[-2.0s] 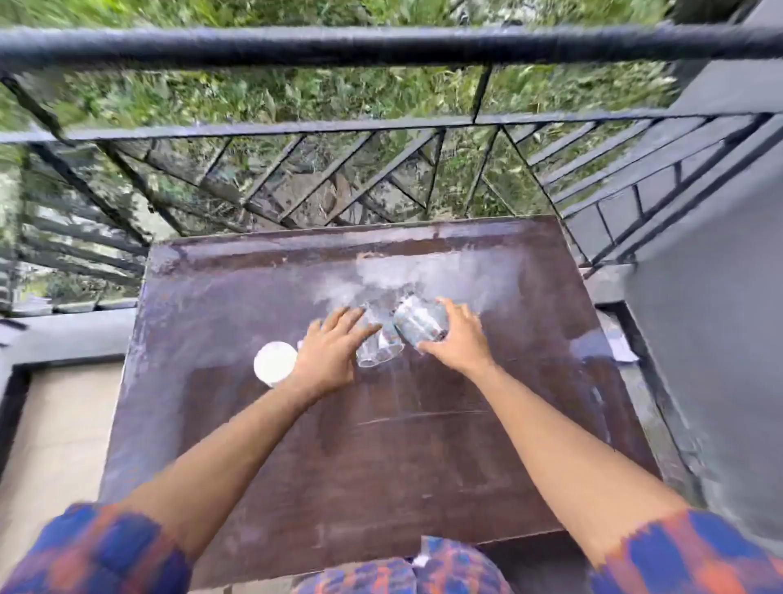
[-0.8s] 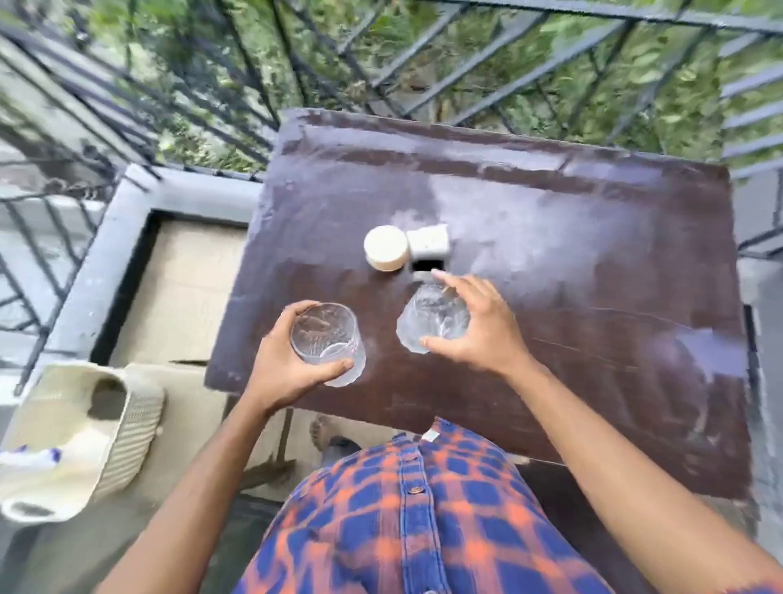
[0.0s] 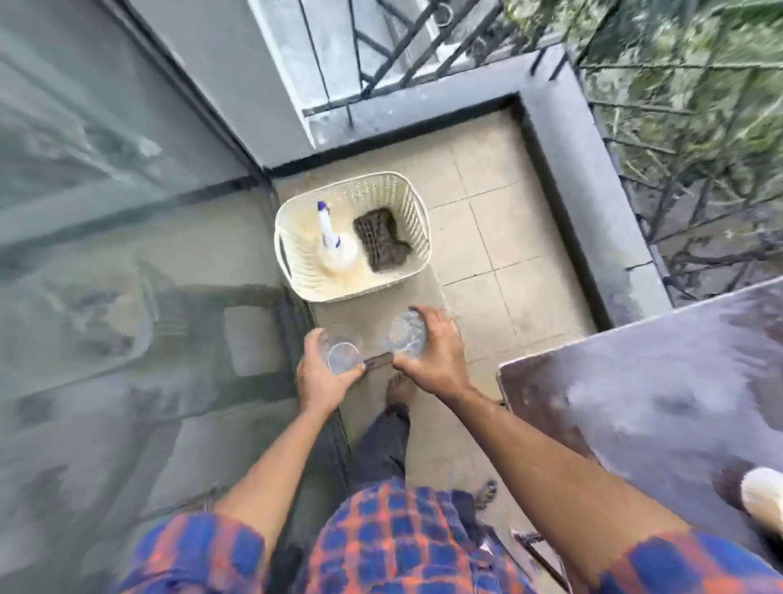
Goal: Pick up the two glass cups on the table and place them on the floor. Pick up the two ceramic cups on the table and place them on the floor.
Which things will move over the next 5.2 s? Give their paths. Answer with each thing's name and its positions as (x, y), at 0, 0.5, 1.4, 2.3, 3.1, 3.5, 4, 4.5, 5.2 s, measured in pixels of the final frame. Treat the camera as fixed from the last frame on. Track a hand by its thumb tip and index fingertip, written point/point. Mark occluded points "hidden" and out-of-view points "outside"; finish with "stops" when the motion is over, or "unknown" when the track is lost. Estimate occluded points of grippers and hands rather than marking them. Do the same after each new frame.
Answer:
clear glass cup: (341, 354) (339, 329) stops
clear glass cup: (406, 333) (377, 318) hidden hidden (376, 320) stops
plain cream ceramic cup: outside outside outside outside (569, 429) (401, 389) (363, 347) (348, 345) (413, 328)
small white patterned ceramic cup: outside outside outside outside (740, 541) (519, 409) (430, 309) (411, 302) (411, 298)
left hand: (366, 369)/(328, 336) (358, 346)/(322, 315) (460, 320)/(463, 317) (761, 530)/outside (581, 460)/(566, 406) (415, 416)/(384, 374) (384, 363)/(347, 341) (365, 361)/(340, 332) (427, 352)/(405, 314)
right hand: (392, 358)/(409, 313) (382, 341)/(378, 298) (533, 378)/(528, 365) outside (724, 550)/(742, 520) (505, 425)/(523, 385) (415, 318)/(432, 292) (404, 316)/(416, 289) (398, 345)/(409, 311)

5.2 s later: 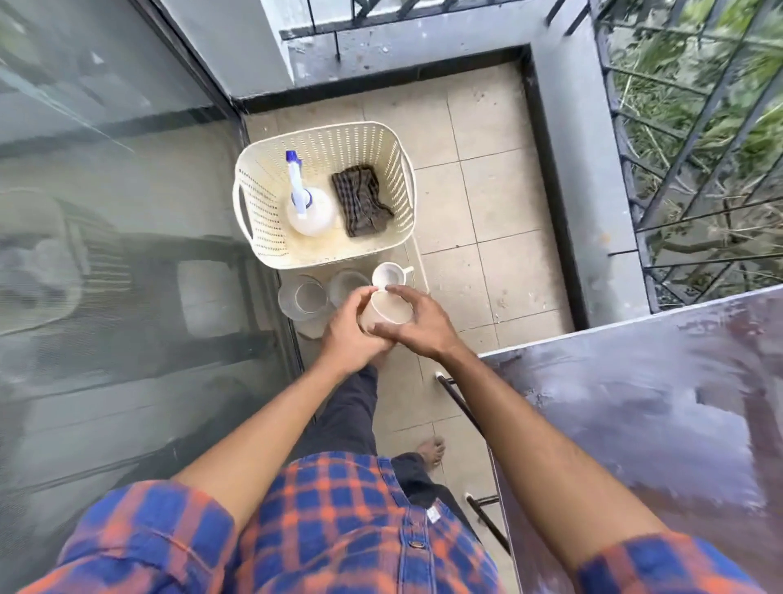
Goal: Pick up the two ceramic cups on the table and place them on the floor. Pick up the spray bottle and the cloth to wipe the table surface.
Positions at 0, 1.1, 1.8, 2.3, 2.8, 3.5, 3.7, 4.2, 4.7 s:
plain cream ceramic cup: (388, 310) (389, 279) stops
white spray bottle with blue nozzle: (307, 205) (307, 205) (307, 205) (307, 205) (314, 198) (303, 160) (388, 226) (484, 444) (384, 482)
dark checkered cloth: (361, 200) (361, 200) (361, 200) (361, 200) (354, 185) (404, 175) (542, 253) (730, 551) (624, 589)
left hand: (401, 340)/(381, 293) (327, 311)/(285, 281) (304, 260)/(257, 217) (305, 237)/(286, 175) (334, 192)/(313, 163) (307, 75)/(304, 88) (450, 121)/(434, 148) (609, 409)/(563, 416) (515, 439)/(458, 434)
right hand: (370, 328)/(386, 290) (379, 306)/(400, 251) (414, 237)/(411, 231) (342, 212)/(354, 193) (353, 211)/(356, 181) (423, 205)/(406, 165) (554, 288)/(546, 235) outside/(748, 533) outside/(637, 560)

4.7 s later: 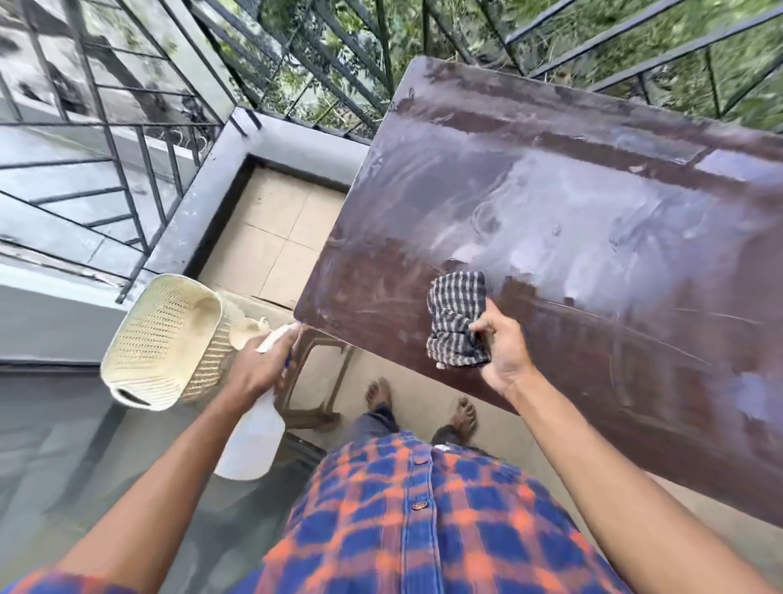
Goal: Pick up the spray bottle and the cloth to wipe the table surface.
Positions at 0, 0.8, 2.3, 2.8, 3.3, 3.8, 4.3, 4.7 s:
white spray bottle with blue nozzle: (256, 423) (275, 415) (319, 386) (287, 371) (320, 369) (375, 364) (359, 332) (346, 328)
dark checkered cloth: (458, 318) (460, 335) (484, 349) (449, 334) (465, 326) (503, 336) (503, 314) (485, 298)
left hand: (297, 322)/(293, 357) (345, 332)/(339, 363) (367, 292)/(362, 329) (300, 269)/(305, 303) (371, 276)/(370, 311) (435, 277)/(423, 314) (390, 233)/(392, 266) (355, 223)/(359, 259)
right hand: (473, 330)/(457, 297) (456, 345)/(455, 316) (481, 345)/(484, 329) (437, 326)/(438, 313) (458, 321)/(460, 312) (504, 326)/(507, 315) (509, 304)/(511, 292) (496, 285)/(495, 275)

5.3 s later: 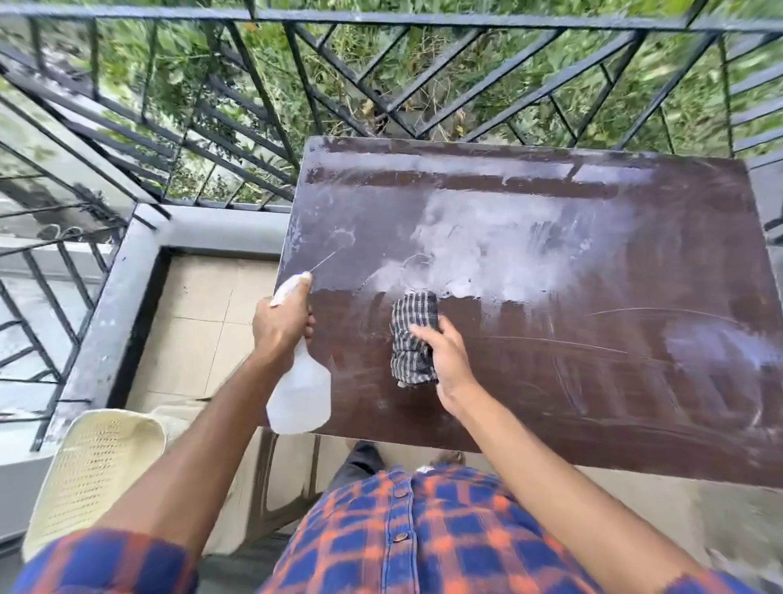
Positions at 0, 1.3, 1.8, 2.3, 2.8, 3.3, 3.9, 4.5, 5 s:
white spray bottle with blue nozzle: (298, 377) (329, 282) (303, 262) (334, 249) (379, 250) (359, 259) (352, 252) (292, 211) (243, 242)
dark checkered cloth: (415, 337) (420, 262) (382, 243) (398, 241) (446, 239) (453, 237) (457, 177) (457, 143) (296, 162)
left hand: (308, 276)/(312, 303) (351, 199)/(355, 222) (305, 168)/(302, 206) (346, 160)/(346, 192) (411, 171)/(409, 197) (405, 183)/(402, 203) (389, 184)/(393, 192) (311, 138)/(314, 143) (260, 171)/(267, 179)
right hand: (409, 331)/(410, 321) (421, 257)/(422, 249) (383, 241)/(381, 236) (396, 237)/(397, 235) (443, 232)/(445, 230) (453, 234)/(453, 228) (459, 187)/(465, 172) (431, 161)/(456, 141) (303, 188)/(292, 160)

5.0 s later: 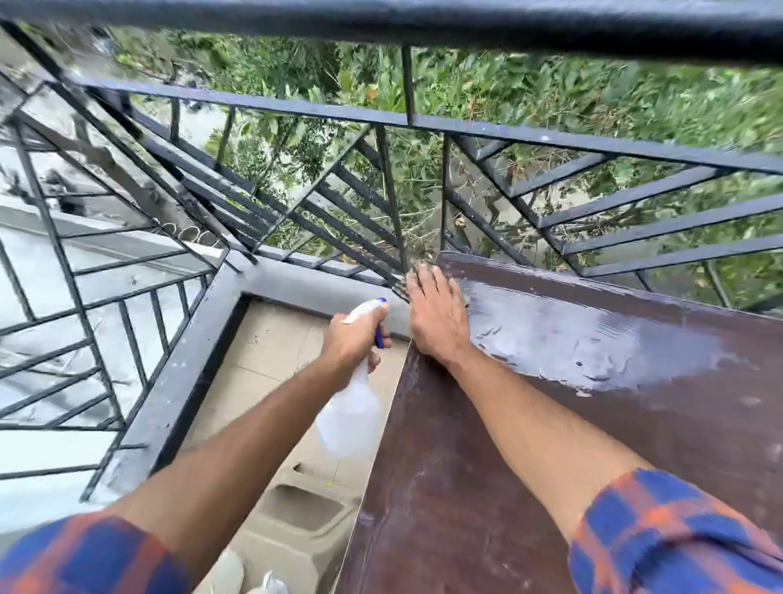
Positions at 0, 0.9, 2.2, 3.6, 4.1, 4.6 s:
white spray bottle with blue nozzle: (351, 400) (358, 404) (415, 452) (361, 480) (317, 477) (317, 484)
dark checkered cloth: (418, 282) (445, 261) (618, 356) (542, 400) (416, 362) (602, 427)
left hand: (384, 307)/(391, 319) (396, 307)/(401, 319) (473, 351)/(477, 369) (407, 373)/(409, 398) (358, 372)/(363, 395) (359, 381)/(363, 406)
right hand: (422, 314)/(414, 277) (443, 296)/(443, 251) (599, 395)/(619, 357) (501, 429)/(532, 400) (415, 406)/(416, 359) (605, 465)/(627, 426)

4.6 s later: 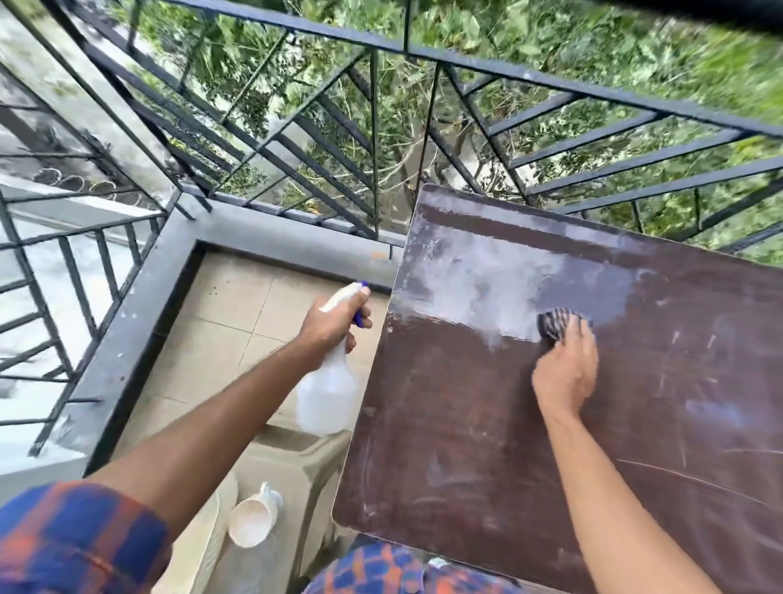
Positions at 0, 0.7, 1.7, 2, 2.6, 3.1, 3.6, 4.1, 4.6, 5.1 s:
white spray bottle with blue nozzle: (329, 380) (307, 409) (299, 475) (308, 485) (292, 523) (293, 563) outside outside outside (375, 583)
dark checkered cloth: (560, 326) (388, 306) (413, 355) (563, 415) (355, 418) (395, 395) (387, 461) (364, 527) (548, 513) (428, 451)
left hand: (364, 290)/(368, 312) (341, 319)/(344, 342) (338, 378)/(339, 405) (346, 388)/(348, 411) (324, 423)/(328, 440) (319, 453)/(325, 471) (308, 495)/(317, 517) (325, 540)/(333, 558) (396, 534)/(395, 547) (414, 461)/(417, 479)
right hand: (562, 353)/(578, 323) (399, 338)/(399, 294) (431, 390)/(421, 348) (550, 452)/(572, 421) (372, 453)/(358, 416) (396, 429)/(399, 388) (407, 493)/(393, 459) (403, 551)/(369, 527) (557, 556)/(549, 508) (435, 494)/(432, 451)

